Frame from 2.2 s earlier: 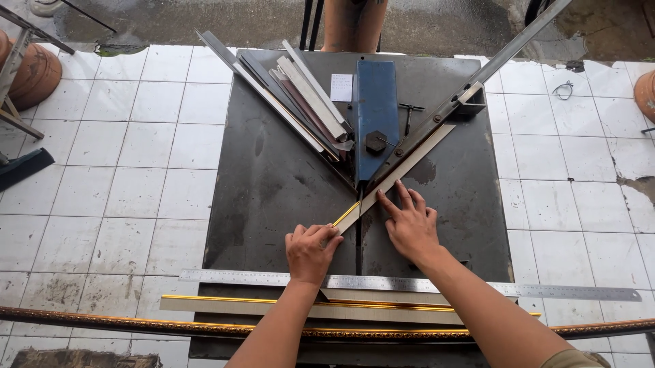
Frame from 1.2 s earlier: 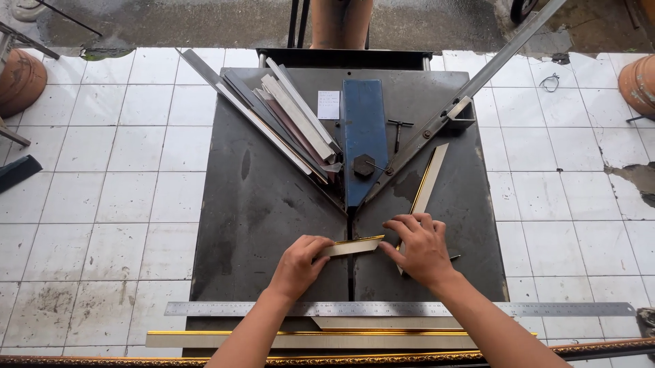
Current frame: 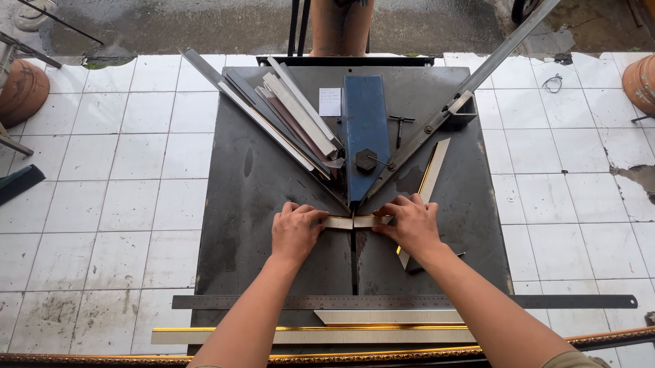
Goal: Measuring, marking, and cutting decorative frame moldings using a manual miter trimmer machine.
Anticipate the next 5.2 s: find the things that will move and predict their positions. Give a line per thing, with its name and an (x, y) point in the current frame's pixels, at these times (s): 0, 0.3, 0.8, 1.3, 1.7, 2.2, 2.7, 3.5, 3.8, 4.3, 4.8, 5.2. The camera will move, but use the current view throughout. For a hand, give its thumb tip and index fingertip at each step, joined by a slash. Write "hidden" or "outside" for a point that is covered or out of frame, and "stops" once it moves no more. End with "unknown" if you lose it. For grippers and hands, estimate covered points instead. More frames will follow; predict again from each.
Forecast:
cream and gold mitered molding strip: (424, 196) (424, 196) (424, 196) (424, 196) (424, 196) (424, 196) (424, 196) (412, 202) (415, 203) (404, 194) (405, 182) (402, 185)
short cream and gold molding offcut: (336, 222) (338, 222) (415, 248) (555, 220) (514, 191) hidden hidden hidden hidden hidden hidden hidden
short cream and gold molding offcut: (370, 221) (373, 221) (440, 246) (578, 212) (527, 185) hidden hidden hidden hidden hidden hidden hidden
left hand: (320, 228)/(324, 218) (322, 227)/(325, 218) (404, 259)/(403, 245) (547, 251)/(555, 230) (506, 254)/(499, 215) (503, 255)/(497, 214) (503, 253)/(498, 216) (321, 235)/(305, 205) (323, 239)/(302, 203) stops
right hand: (373, 223)/(379, 218) (375, 224)/(382, 219) (439, 246)/(423, 242) (574, 216)/(563, 209) (524, 189)/(519, 189) (481, 189)/(476, 192) (529, 163)/(527, 179) (393, 223)/(400, 223) (394, 223)/(400, 224) (388, 216)/(396, 198) (378, 213)/(391, 190) (374, 221)/(387, 193)

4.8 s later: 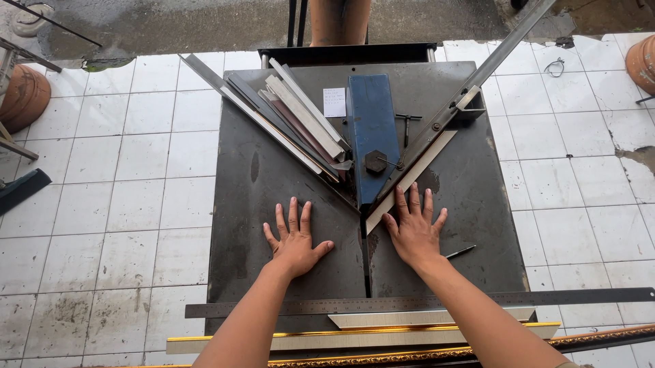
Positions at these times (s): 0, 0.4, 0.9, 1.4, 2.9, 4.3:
cream and gold mitered molding strip: (410, 179) (408, 182) (407, 183) (406, 168) (405, 160) (414, 199)
dark sliding miter machine table with blue guard: (363, 205) (363, 205) (362, 207) (361, 189) (361, 180) (362, 201)
left hand: (331, 243)/(308, 204) (332, 242)/(307, 203) (331, 243)/(307, 204) (331, 226)/(307, 189) (331, 217)/(307, 181) (331, 236)/(306, 199)
right hand: (385, 213)/(397, 189) (381, 221)/(394, 192) (380, 221)/(394, 193) (379, 204)/(392, 179) (378, 195)/(390, 169) (393, 221)/(392, 214)

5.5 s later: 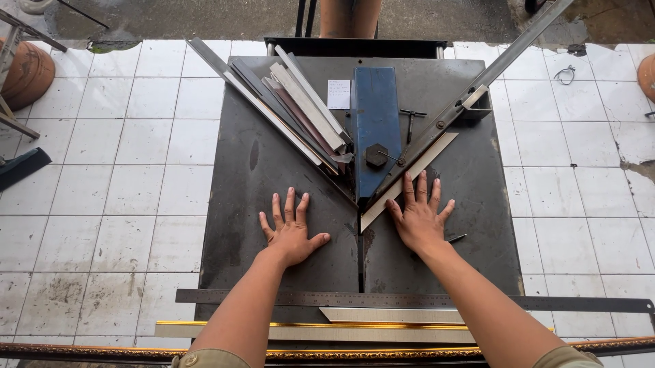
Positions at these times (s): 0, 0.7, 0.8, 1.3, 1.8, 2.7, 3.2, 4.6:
cream and gold mitered molding strip: hidden (408, 180) (407, 181) (410, 183) (408, 180) (410, 200) (410, 193) (407, 180)

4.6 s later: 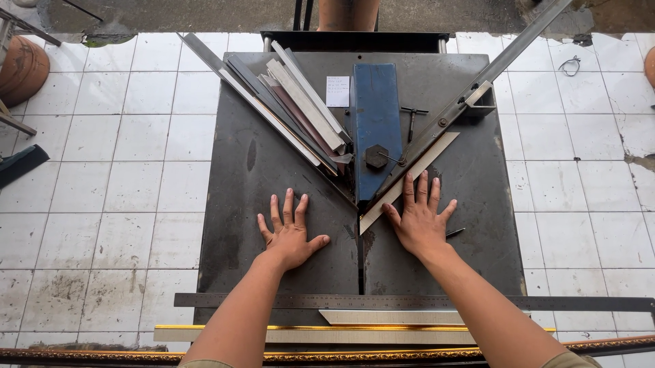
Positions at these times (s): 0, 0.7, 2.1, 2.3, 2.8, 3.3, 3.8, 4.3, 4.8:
cream and gold mitered molding strip: (408, 180) (408, 181) (405, 182) (409, 203) (417, 213) (421, 199) (414, 180) (408, 178) (408, 177)
black pen: (451, 234) (451, 234) (451, 234) (451, 234) (451, 234) (451, 234) (430, 232) (410, 229) (391, 227)
right hand: (385, 204)/(408, 176) (386, 203)/(408, 177) (383, 218)/(394, 201) (389, 220)/(392, 202) (406, 220)/(408, 219) (408, 196)/(409, 194) (396, 195)/(411, 170) (387, 206)/(400, 182) (401, 223)/(396, 219)

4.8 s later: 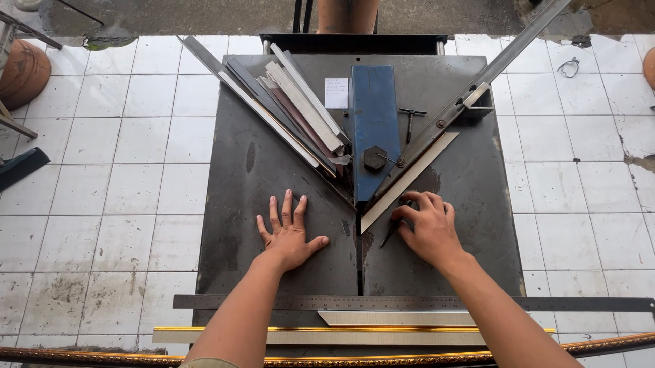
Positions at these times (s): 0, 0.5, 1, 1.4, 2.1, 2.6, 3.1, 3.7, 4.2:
cream and gold mitered molding strip: (408, 179) (411, 177) (408, 180) (407, 181) (406, 182) (408, 181) (408, 181) (407, 180) (407, 152)
dark sliding miter machine table with blue guard: (359, 203) (359, 203) (359, 203) (359, 203) (359, 203) (359, 203) (359, 203) (359, 201) (361, 167)
left hand: (327, 238)/(303, 197) (328, 238)/(304, 197) (328, 239)/(304, 198) (328, 238)/(304, 197) (328, 237)/(304, 198) (328, 237)/(304, 198) (328, 239)/(304, 198) (328, 235)/(305, 195) (329, 206)/(305, 168)
right hand: (402, 225)/(397, 221) (379, 210)/(398, 184) (386, 208)/(405, 182) (382, 210)/(399, 183) (380, 212)/(399, 184) (383, 210)/(400, 183) (382, 212)/(400, 185) (381, 209)/(400, 182) (382, 183)/(399, 156)

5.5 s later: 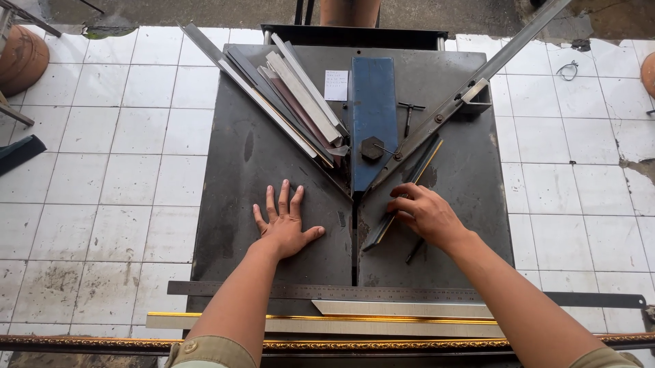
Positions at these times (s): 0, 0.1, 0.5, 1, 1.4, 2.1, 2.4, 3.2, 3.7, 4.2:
cream and gold mitered molding strip: (404, 192) (406, 193) (406, 192) (403, 183) (406, 174) (406, 175) (406, 156) (405, 173) (405, 173) (406, 141)
dark sliding miter machine table with blue guard: (356, 193) (356, 193) (356, 193) (356, 193) (356, 193) (356, 193) (359, 174) (358, 193) (357, 193) (361, 154)
left hand: (323, 229)/(300, 188) (323, 228)/(300, 187) (323, 228)/(300, 188) (324, 229)/(301, 188) (323, 228)/(301, 187) (325, 228)/(302, 188) (326, 209)/(304, 170) (325, 226)/(302, 187) (324, 227)/(302, 187) (328, 193)/(305, 155)
right hand: (392, 213)/(390, 210) (395, 213)/(394, 211) (395, 211)/(389, 205) (385, 205)/(403, 178) (385, 192)/(407, 167) (383, 195)/(406, 169) (384, 176)/(408, 150) (384, 193)/(407, 166) (383, 193)/(406, 166) (386, 160)/(408, 134)

